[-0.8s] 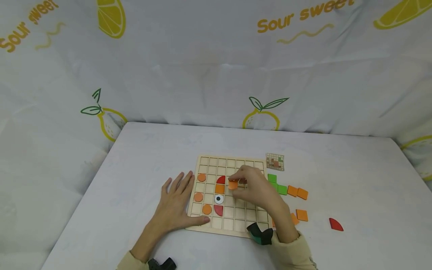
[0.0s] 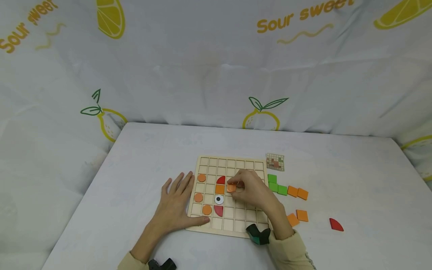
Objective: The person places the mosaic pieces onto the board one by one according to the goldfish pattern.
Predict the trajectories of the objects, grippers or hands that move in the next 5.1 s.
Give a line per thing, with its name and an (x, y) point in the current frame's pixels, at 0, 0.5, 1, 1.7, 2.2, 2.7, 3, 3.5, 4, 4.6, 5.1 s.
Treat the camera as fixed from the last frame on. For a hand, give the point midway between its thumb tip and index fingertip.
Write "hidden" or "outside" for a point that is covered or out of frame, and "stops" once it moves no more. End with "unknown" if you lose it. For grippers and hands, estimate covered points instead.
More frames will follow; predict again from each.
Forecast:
orange square tile: (277, 222) (277, 222) (277, 222) (277, 222) (277, 222) (277, 222) (277, 222) (277, 221) (278, 222) (276, 215) (252, 205)
right hand: (235, 190) (233, 191) (233, 192) (233, 193) (240, 190) (258, 199) (271, 208) (280, 224) (281, 225) (278, 220) (254, 209)

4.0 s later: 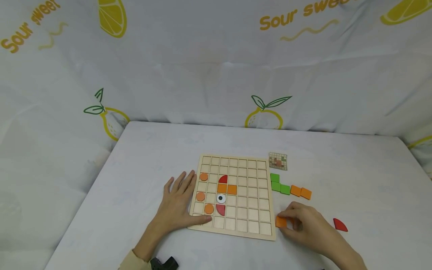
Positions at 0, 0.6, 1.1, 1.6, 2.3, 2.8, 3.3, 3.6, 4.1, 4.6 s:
orange square tile: (281, 222) (278, 215) (254, 204) (237, 202) (232, 198) stops
right hand: (283, 225) (280, 220) (256, 208) (241, 204) (236, 201) (236, 201) (235, 202) (235, 202) (243, 204) (265, 209)

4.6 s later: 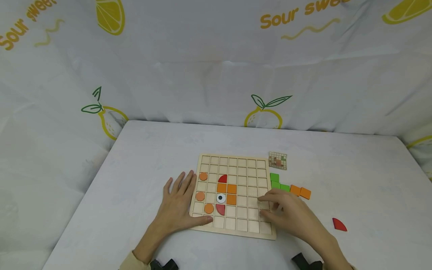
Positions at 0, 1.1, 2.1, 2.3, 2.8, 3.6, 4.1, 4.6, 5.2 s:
orange square tile: hidden (296, 221) (286, 214) (281, 212) (261, 208) (233, 211) stops
right hand: (265, 209) (296, 225) (285, 218) (280, 215) (260, 211) (231, 213) (230, 213) (230, 214) (234, 214)

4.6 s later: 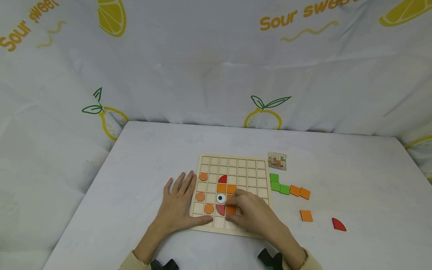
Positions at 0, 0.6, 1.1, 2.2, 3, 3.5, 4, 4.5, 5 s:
orange square tile: (306, 215) (306, 215) (306, 215) (306, 215) (306, 216) (304, 215) (285, 203) (255, 193) (242, 190)
right hand: (230, 214) (234, 213) (244, 214) (262, 210) (303, 218) (306, 219) (286, 208) (256, 196) (244, 192)

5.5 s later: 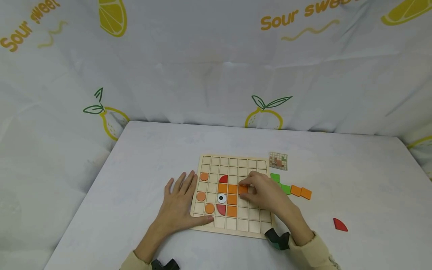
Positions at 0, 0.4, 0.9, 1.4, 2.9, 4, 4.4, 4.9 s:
orange square tile: (296, 191) (296, 191) (296, 191) (296, 190) (249, 194) (242, 200) stops
right hand: (245, 192) (265, 189) (292, 192) (297, 193) (250, 196) (243, 203) (253, 198) (283, 190)

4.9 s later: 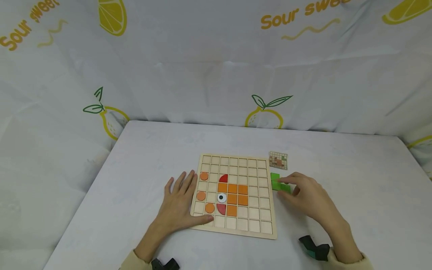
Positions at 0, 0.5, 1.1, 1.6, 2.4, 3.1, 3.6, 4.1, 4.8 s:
orange square tile: (306, 193) (306, 193) (306, 193) (298, 191) (269, 197) (247, 210) (242, 212) stops
right hand: (283, 190) (303, 192) (307, 195) (300, 193) (269, 201) (247, 211) stops

